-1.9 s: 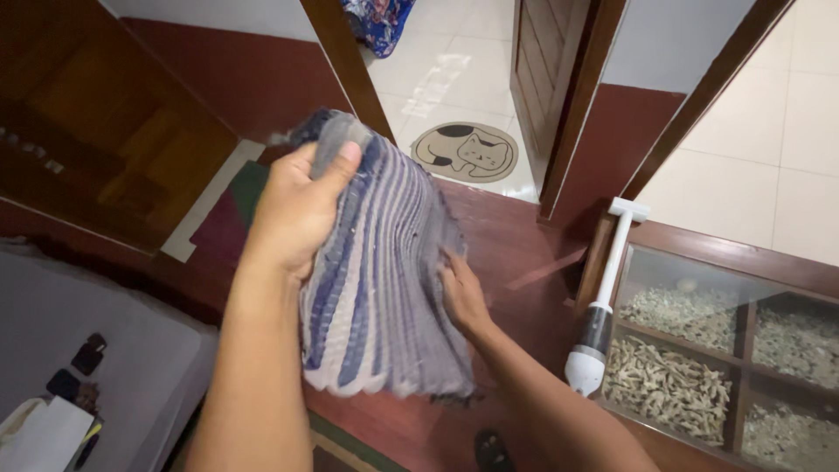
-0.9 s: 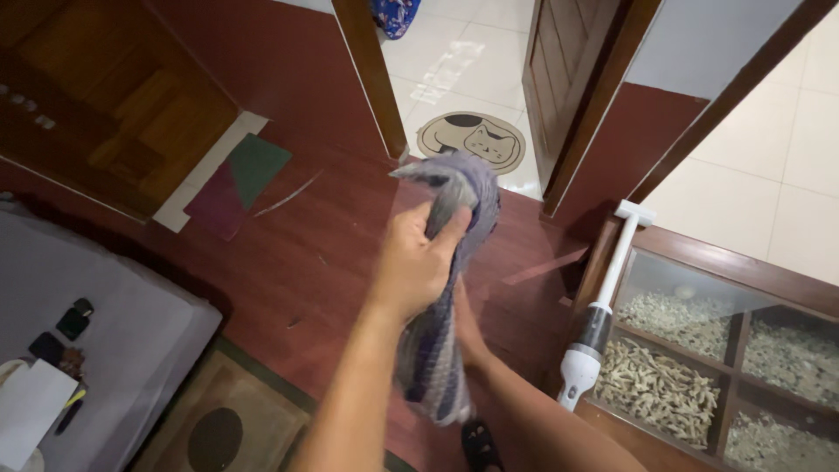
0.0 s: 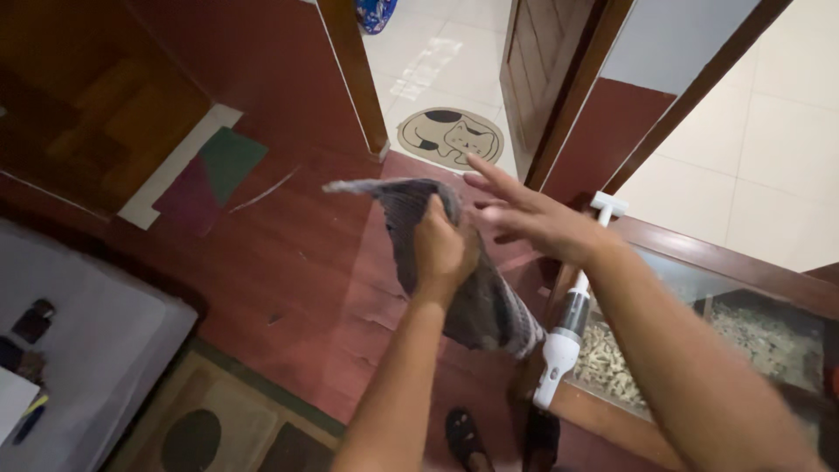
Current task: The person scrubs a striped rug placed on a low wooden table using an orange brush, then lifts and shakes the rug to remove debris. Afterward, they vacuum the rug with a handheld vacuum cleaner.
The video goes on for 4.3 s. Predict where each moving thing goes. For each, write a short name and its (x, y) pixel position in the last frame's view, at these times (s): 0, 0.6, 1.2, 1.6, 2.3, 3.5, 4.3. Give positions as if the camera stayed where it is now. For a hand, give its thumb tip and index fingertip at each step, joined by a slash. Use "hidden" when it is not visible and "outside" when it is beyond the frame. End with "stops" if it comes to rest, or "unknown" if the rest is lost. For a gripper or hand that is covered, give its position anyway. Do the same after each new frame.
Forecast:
blue and grey striped rug: (461, 286) (536, 261) (538, 278) (528, 284) (595, 262) (726, 410) (731, 349)
left hand: (476, 202)/(453, 202) (495, 272)/(486, 259) (498, 268)/(482, 249) (479, 248)/(460, 228) (487, 359)/(468, 343) (589, 339)/(574, 321) (629, 310)/(610, 297)
right hand: (491, 210)/(478, 162) (501, 198)/(492, 216) (552, 235)/(541, 254) (563, 254)/(571, 266) (721, 102)/(693, 127) outside outside

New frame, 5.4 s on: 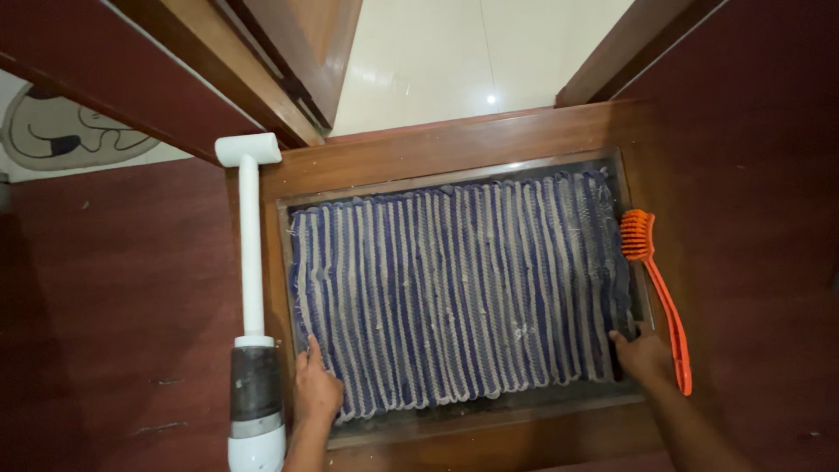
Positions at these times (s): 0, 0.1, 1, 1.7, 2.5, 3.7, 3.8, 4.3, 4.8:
blue and grey striped rug: (459, 292) (457, 295) (459, 293) (477, 286) stops
white handheld vacuum cleaner: (256, 380) (256, 380) (256, 380) (200, 429) outside outside outside outside outside
left hand: (322, 377)/(307, 338) (325, 379)/(308, 341) (406, 379)/(360, 334) (289, 424)/(219, 416) (310, 447)/(268, 431) outside outside outside (359, 461)/(352, 414)
right hand: (608, 330)/(633, 321) (617, 328)/(637, 325) (660, 324)/(674, 312) (472, 434)/(470, 411) outside outside outside outside outside

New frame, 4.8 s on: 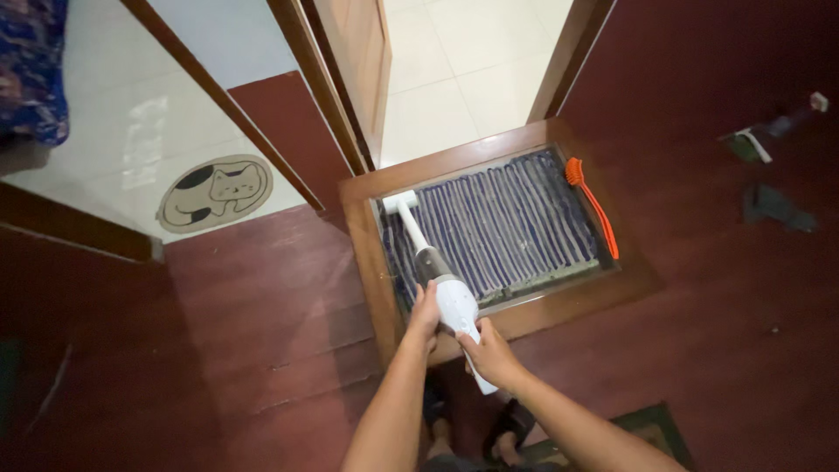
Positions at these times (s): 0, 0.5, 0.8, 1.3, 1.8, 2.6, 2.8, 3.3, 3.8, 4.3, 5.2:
white handheld vacuum cleaner: (433, 267) (411, 267) (409, 272) (427, 298) (446, 333) (475, 384) (477, 390) (465, 359) (437, 320) (410, 275) (430, 302)
left hand: (431, 281)/(422, 283) (411, 284)/(406, 284) (410, 289)/(430, 296) (427, 313)/(447, 323) (443, 344)/(463, 352) (474, 399)/(493, 408) (476, 404)/(494, 413) (465, 375)/(484, 386) (437, 340)/(460, 347) (411, 295)/(430, 302) (431, 319)/(451, 324)
right hand: (460, 333)/(469, 335) (430, 337)/(437, 342) (433, 330)/(431, 348) (460, 360)/(456, 385) (487, 404)/(484, 422) (528, 471)/outside outside (510, 443)/(508, 466) (470, 397)/(466, 412) (436, 339)/(433, 357) (464, 370)/(460, 391)

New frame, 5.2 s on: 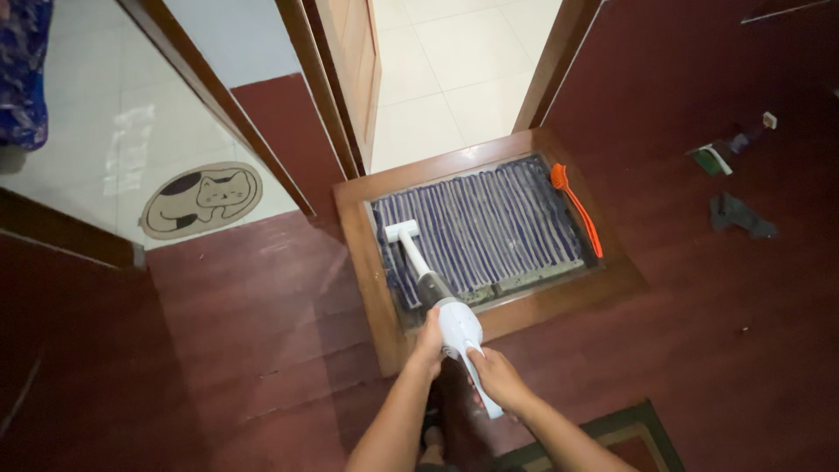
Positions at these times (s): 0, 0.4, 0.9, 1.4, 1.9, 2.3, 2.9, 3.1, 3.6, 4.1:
white handheld vacuum cleaner: (434, 290) (454, 324) (476, 373) (493, 384) (468, 333) (448, 296) (425, 243) (428, 250) (447, 280) (464, 309)
left hand: (434, 307)/(453, 312) (454, 337)/(471, 345) (476, 383)/(488, 392) (493, 398)/(511, 407) (465, 350)/(485, 358) (450, 317)/(468, 324) (424, 259)/(437, 274) (428, 268)/(440, 284) (449, 298)/(463, 310) (464, 325)/(481, 333)
right hand: (470, 350)/(468, 370) (502, 386)/(504, 413) (537, 448)/outside (558, 468)/outside (512, 405)/(511, 430) (489, 368)/(484, 388) (447, 295)/(445, 314) (453, 304)/(449, 322) (481, 331)/(477, 356) (505, 365)/(506, 393)

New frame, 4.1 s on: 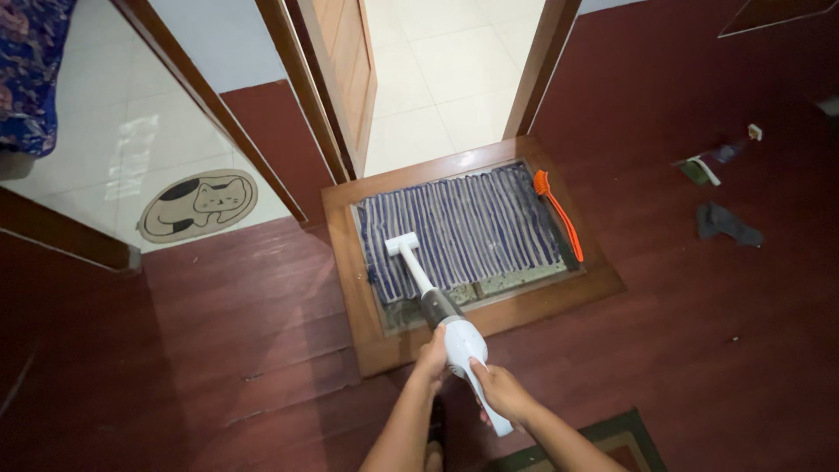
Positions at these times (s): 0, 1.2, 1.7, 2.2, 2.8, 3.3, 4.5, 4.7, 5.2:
white handheld vacuum cleaner: (439, 308) (473, 363) (462, 326) (434, 244) (424, 242) (429, 248) (463, 315) (467, 328) (467, 334)
left hand: (441, 325)/(458, 334) (473, 375)/(487, 389) (463, 345)/(480, 356) (438, 263)/(450, 280) (436, 256)/(423, 265) (438, 259)/(417, 267) (471, 324)/(444, 327) (474, 339)/(449, 339) (474, 344)/(446, 349)
right hand: (473, 360)/(473, 389) (526, 424)/(530, 458) (510, 399)/(516, 428) (458, 296)/(459, 321) (447, 286)/(445, 307) (448, 300)/(449, 310) (493, 380)/(496, 397) (502, 395)/(503, 412) (498, 352)/(483, 360)

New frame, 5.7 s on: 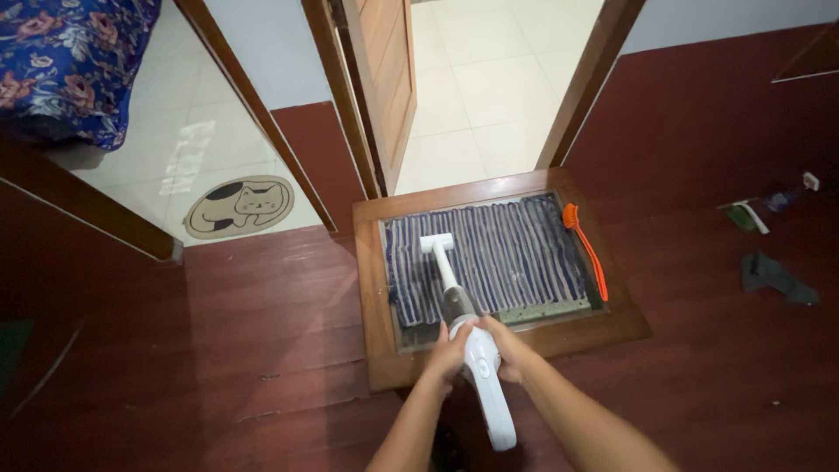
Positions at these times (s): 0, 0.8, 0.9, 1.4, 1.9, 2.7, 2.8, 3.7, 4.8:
white handheld vacuum cleaner: (458, 305) (485, 341) (489, 343) (491, 366) (500, 404) (477, 315) (470, 303) (425, 262) (440, 340)
left hand: (469, 324)/(444, 324) (505, 370)/(471, 368) (510, 376)/(475, 375) (536, 453)/(483, 432) outside (526, 410)/(482, 387) (518, 389)/(480, 370) (463, 336)/(453, 334) (481, 448)/(467, 425)
right hand: (480, 321)/(463, 333) (491, 350)/(487, 347) (493, 354)/(489, 350) (491, 376)/(487, 374) (502, 411)/(498, 406) (478, 324)/(476, 321) (468, 310)/(467, 310) (426, 272)/(426, 272) (440, 349)/(442, 347)

